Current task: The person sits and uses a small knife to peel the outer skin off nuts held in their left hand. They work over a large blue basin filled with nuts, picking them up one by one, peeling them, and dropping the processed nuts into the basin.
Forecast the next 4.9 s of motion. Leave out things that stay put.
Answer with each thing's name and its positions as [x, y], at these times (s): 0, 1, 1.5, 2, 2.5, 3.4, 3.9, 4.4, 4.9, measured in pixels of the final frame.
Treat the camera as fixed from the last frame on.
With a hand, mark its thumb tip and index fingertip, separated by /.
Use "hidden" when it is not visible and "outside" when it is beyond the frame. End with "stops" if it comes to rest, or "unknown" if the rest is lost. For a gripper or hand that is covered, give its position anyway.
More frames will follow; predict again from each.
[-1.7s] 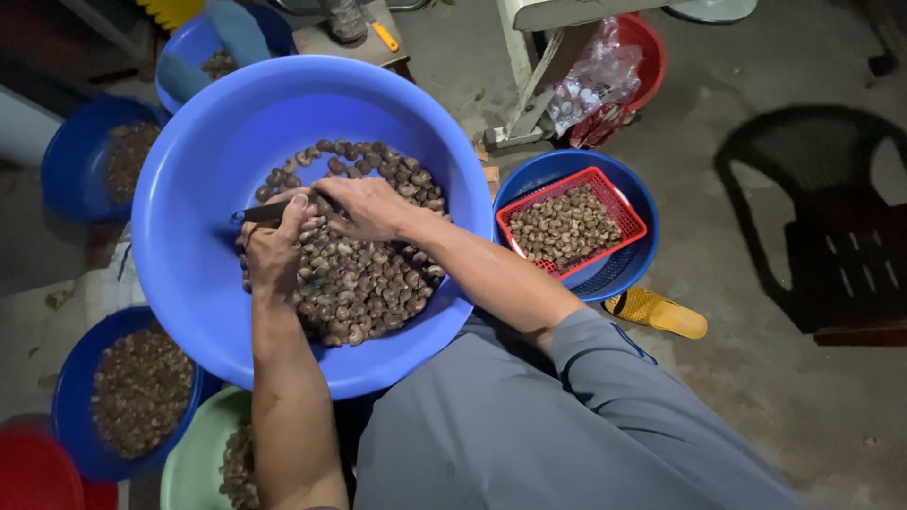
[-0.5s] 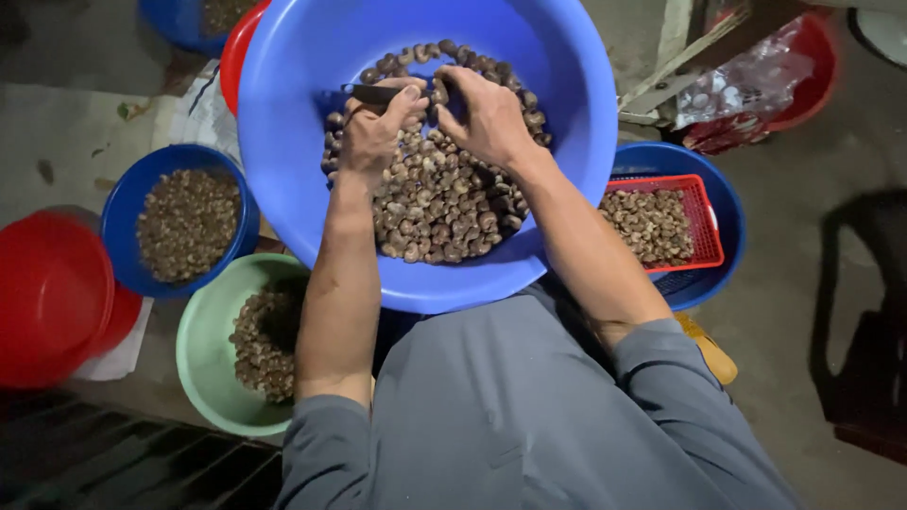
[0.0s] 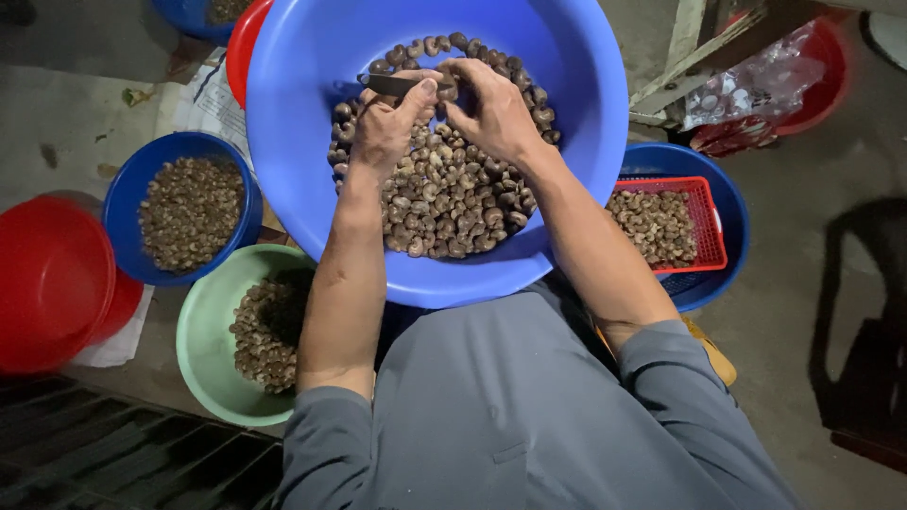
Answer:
small dark knife: [391, 85] [391, 87] [388, 84] [386, 83] [378, 79] hidden hidden [362, 75] [364, 75]
brown cashew nut: [446, 89] [445, 93] [442, 90] [446, 80] [447, 69] hidden hidden hidden hidden
left hand: [432, 86]/[443, 76] [430, 85]/[439, 76] [427, 79]/[437, 76] [428, 74]/[440, 67] [419, 70]/[431, 59] [408, 71]/[406, 59] [412, 73]/[403, 50] [382, 66]/[398, 74] [389, 63]/[398, 58]
right hand: [450, 104]/[445, 64] [446, 107]/[447, 70] [444, 106]/[448, 74] [445, 83]/[437, 67] [446, 74]/[436, 65] [671, 127]/[673, 122] [649, 115]/[659, 94] [437, 97]/[434, 70] [442, 106]/[441, 84]

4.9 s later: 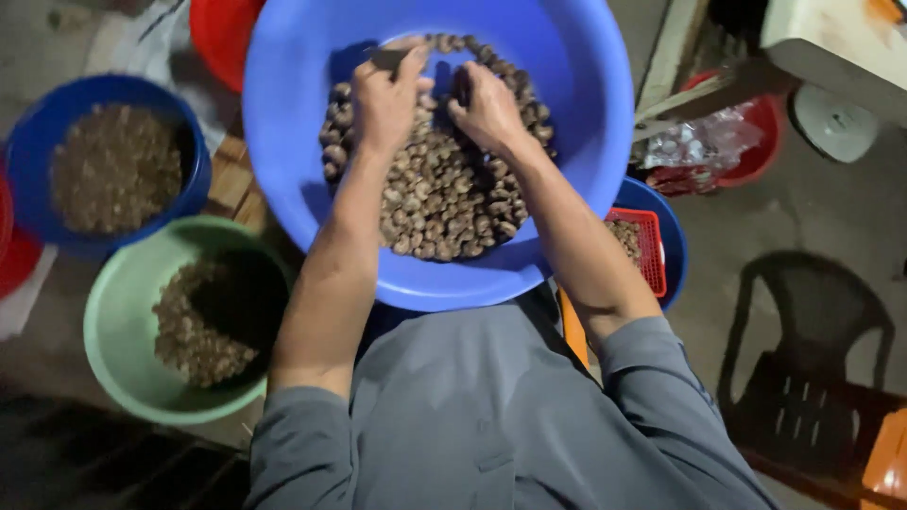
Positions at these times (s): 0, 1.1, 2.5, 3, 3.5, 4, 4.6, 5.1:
small dark knife: [390, 58] [411, 73] [409, 73] [417, 76] [418, 76] [422, 80] [416, 76] [415, 77]
left hand: [420, 52]/[427, 49] [456, 72]/[463, 61] [451, 73]/[457, 64] [461, 75]/[469, 67] [462, 75]/[471, 68] [462, 84]/[471, 78] [460, 77]/[467, 69] [458, 76]/[467, 68]
right hand: [454, 105]/[458, 83] [462, 84]/[462, 48] [458, 97]/[462, 68] stops

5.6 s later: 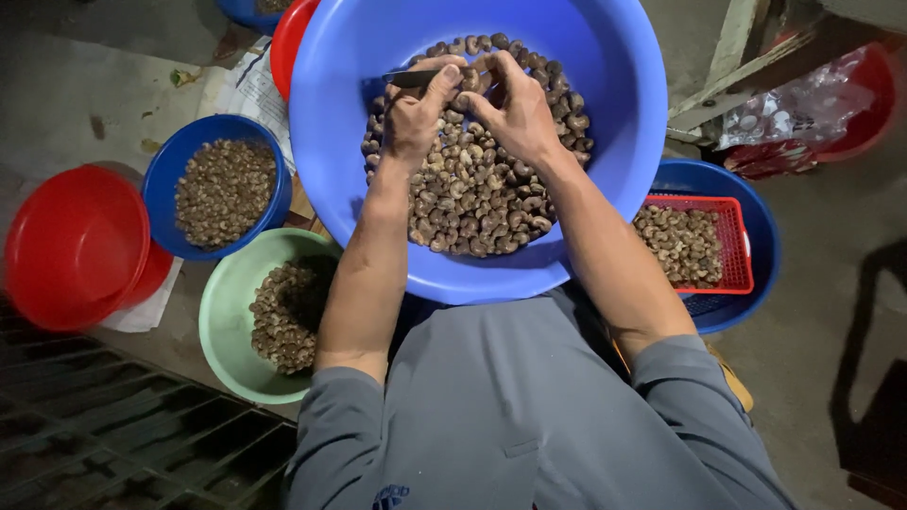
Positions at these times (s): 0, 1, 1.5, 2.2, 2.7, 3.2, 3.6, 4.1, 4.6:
small dark knife: [415, 78] [421, 77] [411, 69] hidden hidden [439, 77] [412, 71] [421, 77] [422, 79]
brown cashew nut: [475, 79] [475, 70] [487, 54] hidden hidden hidden hidden hidden hidden
left hand: [457, 72]/[464, 64] [461, 70]/[474, 60] [450, 60]/[459, 50] [443, 67]/[450, 57] [462, 67]/[445, 40] [459, 70]/[451, 47] [442, 62]/[458, 65] [453, 69]/[462, 56] [458, 72]/[468, 62]
right hand: [465, 95]/[475, 73] [486, 74]/[468, 59] [495, 56]/[481, 55] [675, 187]/[681, 185] [601, 113]/[598, 91] [539, 143]/[528, 131] [483, 71]/[475, 60] [475, 82]/[478, 63] [476, 80]/[484, 59]

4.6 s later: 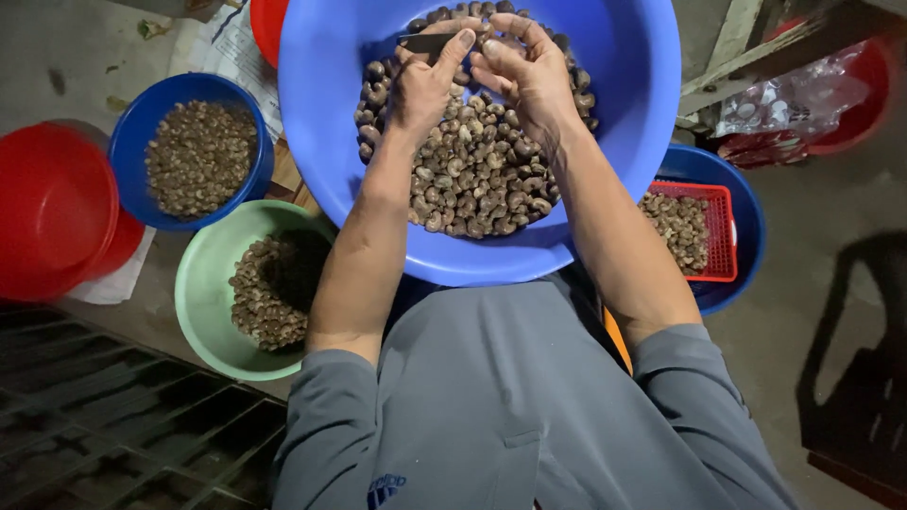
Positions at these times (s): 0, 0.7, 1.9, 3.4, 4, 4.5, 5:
right hand: [485, 47]/[494, 24] [489, 50]/[483, 25] [478, 53]/[473, 29] [709, 59]/[761, 30] [749, 165]/[760, 156] [531, 91]/[532, 71] [488, 120]/[495, 81]

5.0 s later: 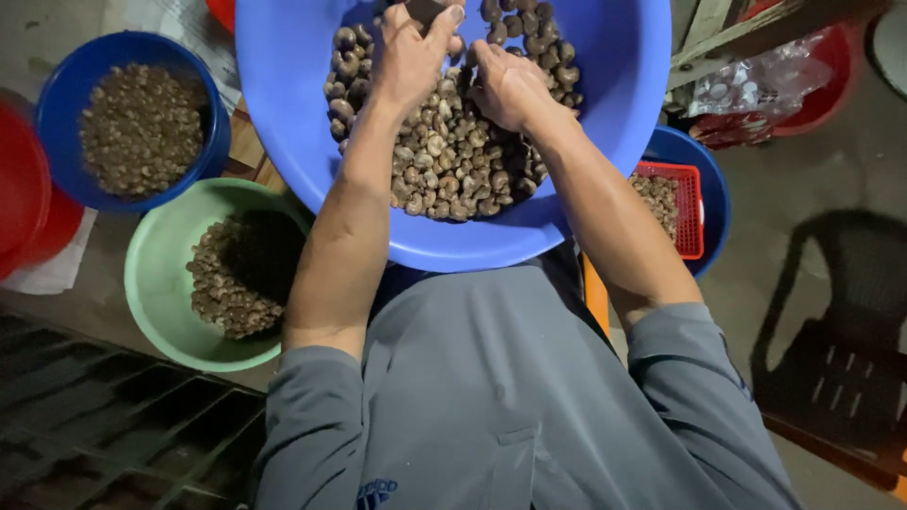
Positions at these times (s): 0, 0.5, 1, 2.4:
brown cashew nut: hidden [469, 43] [479, 22] [487, 17]
left hand: [456, 11]/[458, 13] [459, 10]/[466, 3] [475, 7]/[485, 3] [471, 4]/outside
right hand: [470, 93]/[477, 51] [479, 50]/[480, 43] [483, 28]/[488, 5] [489, 27]/outside

